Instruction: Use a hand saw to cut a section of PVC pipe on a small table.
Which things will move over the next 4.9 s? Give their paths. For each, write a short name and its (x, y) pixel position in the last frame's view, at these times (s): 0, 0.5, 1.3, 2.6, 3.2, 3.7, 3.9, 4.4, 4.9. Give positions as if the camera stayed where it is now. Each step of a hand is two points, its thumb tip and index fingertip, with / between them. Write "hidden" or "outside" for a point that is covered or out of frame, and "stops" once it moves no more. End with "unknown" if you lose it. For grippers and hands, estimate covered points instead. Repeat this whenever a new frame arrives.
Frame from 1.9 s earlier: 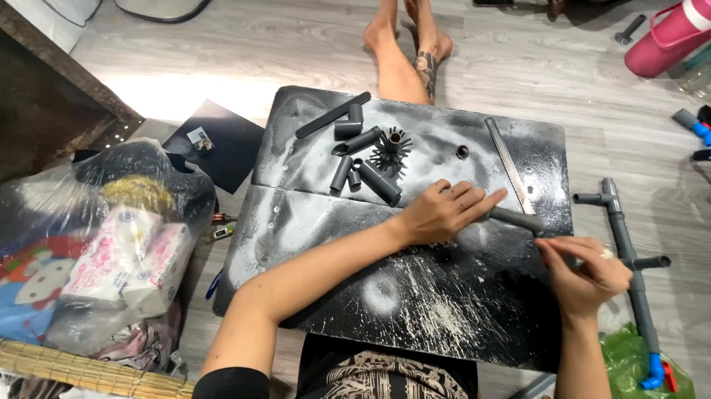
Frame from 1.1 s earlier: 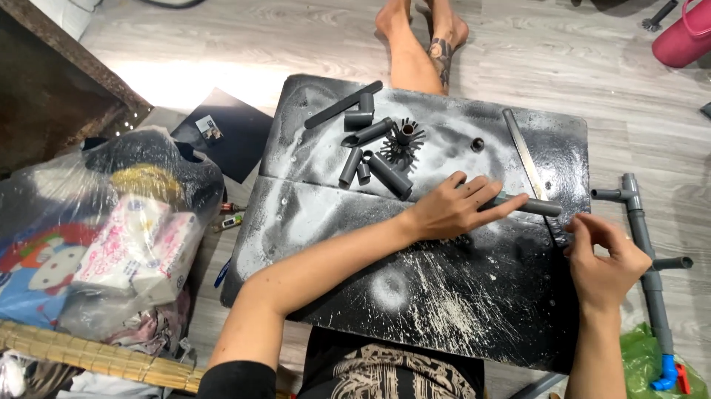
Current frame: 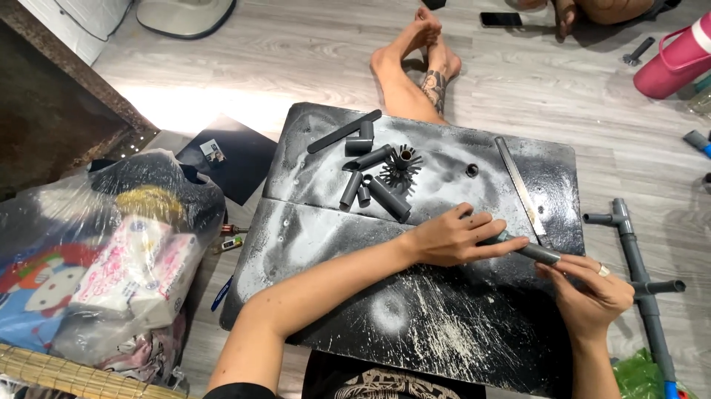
short grey PVC pipe with red-handled valve: (527, 249) (527, 247) (526, 249) (529, 252) (510, 220) (511, 219) (510, 218) (503, 205) (506, 206)
left hand: (494, 249)/(527, 240) (493, 244)/(526, 239) (488, 244)/(525, 241) (500, 264)/(528, 248) (493, 236)/(498, 217) (491, 234)/(501, 215) (489, 232)/(499, 214) (486, 222)/(491, 203) (486, 221)/(494, 202)
right hand: (547, 262)/(555, 263) (548, 260)/(555, 256) (545, 264)/(554, 258) (539, 262)/(553, 255) (524, 239)/(527, 235) (530, 234)/(528, 233) (532, 231)/(538, 227) (552, 219)/(552, 210) (550, 218)/(549, 216)

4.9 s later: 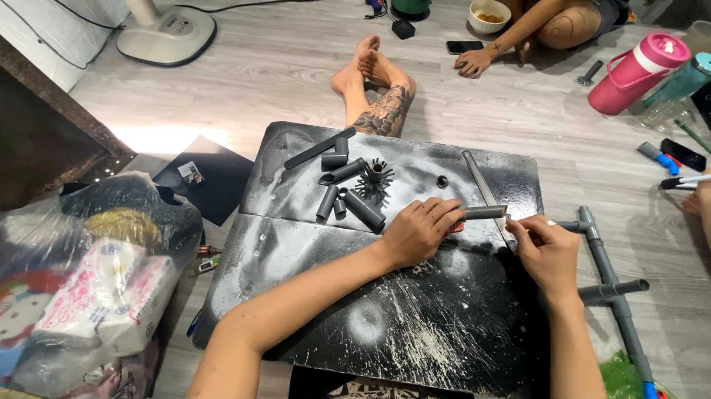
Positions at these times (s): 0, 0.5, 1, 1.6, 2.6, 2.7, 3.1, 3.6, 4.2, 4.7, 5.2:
short grey PVC pipe with red-handled valve: (471, 213) (471, 211) (473, 212) (478, 226) (475, 220) (474, 220) (472, 220) (473, 224) (474, 223) (470, 216) (475, 223)
left hand: (454, 229)/(460, 210) (455, 229)/(461, 210) (454, 229)/(462, 209) (462, 241)/(468, 220) (452, 236)/(464, 214) (452, 236)/(462, 215) (455, 235)/(463, 216) (452, 239)/(463, 218) (456, 238)/(464, 219) (451, 231)/(460, 212) (461, 237)/(464, 222)
right hand: (514, 223)/(513, 221) (520, 218)/(525, 224) (531, 213)/(526, 205) (503, 240)/(515, 228) (540, 213)/(537, 224) (538, 216)/(533, 226) (514, 229)/(510, 223) (495, 241)/(495, 234) (501, 235)/(494, 235) (518, 220)/(520, 217) (520, 226)/(520, 220)

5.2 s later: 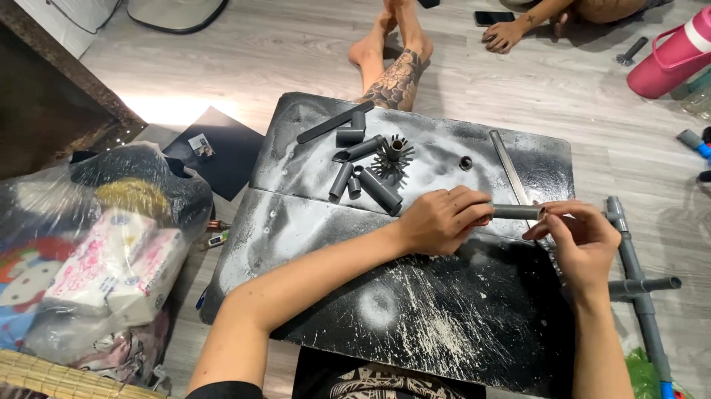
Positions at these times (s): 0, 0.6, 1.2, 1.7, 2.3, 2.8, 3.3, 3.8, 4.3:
short grey PVC pipe with red-handled valve: (501, 211) (492, 231) (487, 207) stops
left hand: (485, 224)/(490, 209) (476, 230)/(481, 217) (472, 204)/(474, 194) (476, 206)/(480, 193) (474, 206)/(476, 197) stops
right hand: (549, 216)/(551, 209) (514, 246)/(511, 238) (576, 205)/(569, 197) (541, 207)/(545, 214) (522, 218)/(525, 209) (530, 215)/(535, 211) (529, 221)/(535, 215) (535, 220)/(541, 216) (587, 217)/(583, 224)

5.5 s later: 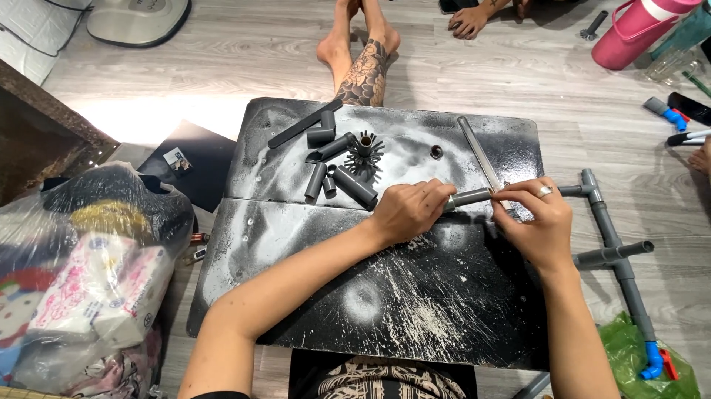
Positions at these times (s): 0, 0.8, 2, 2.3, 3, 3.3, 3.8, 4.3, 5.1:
right hand: (496, 201)/(498, 194) (537, 183)/(544, 191) (500, 206)/(498, 200) (501, 211)/(499, 206) (510, 197)/(510, 194) (533, 186)/(536, 187) (494, 204)/(493, 197) (501, 208)/(493, 204) (534, 186)/(540, 192)

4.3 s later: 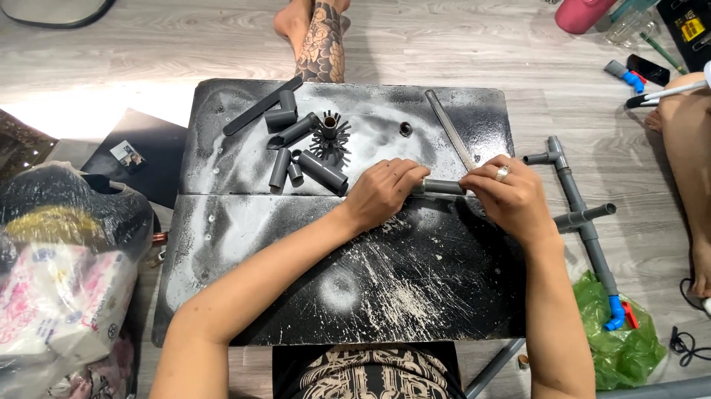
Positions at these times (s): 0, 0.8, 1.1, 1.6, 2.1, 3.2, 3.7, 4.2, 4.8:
left hand: (418, 184)/(424, 168) (419, 179)/(422, 168) (416, 178)/(420, 165) (422, 197)/(426, 189) (422, 193)/(423, 177) (423, 193)/(429, 173) stops
right hand: (472, 186)/(465, 182) (504, 161)/(509, 167) (477, 172)/(478, 170) (465, 187)/(462, 183) (464, 178)/(466, 175) (469, 183)/(469, 180) (469, 179)/(470, 178) (472, 179)/(473, 176) (477, 178)/(471, 174)

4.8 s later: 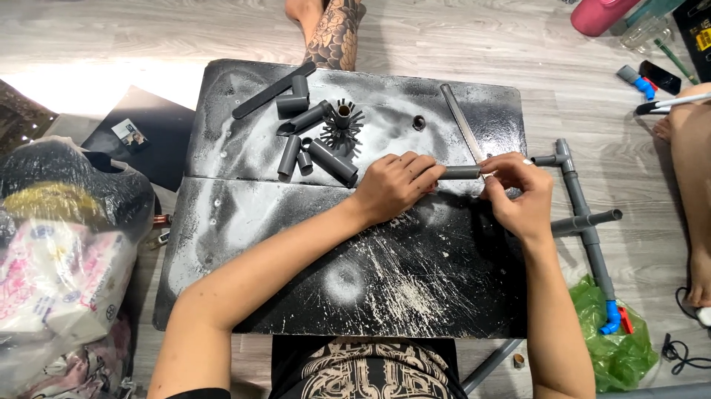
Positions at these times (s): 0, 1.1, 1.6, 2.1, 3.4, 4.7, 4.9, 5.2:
right hand: (490, 176)/(484, 172) (473, 176)/(477, 172) (471, 173)/(477, 166) (471, 171)/(475, 164) stops

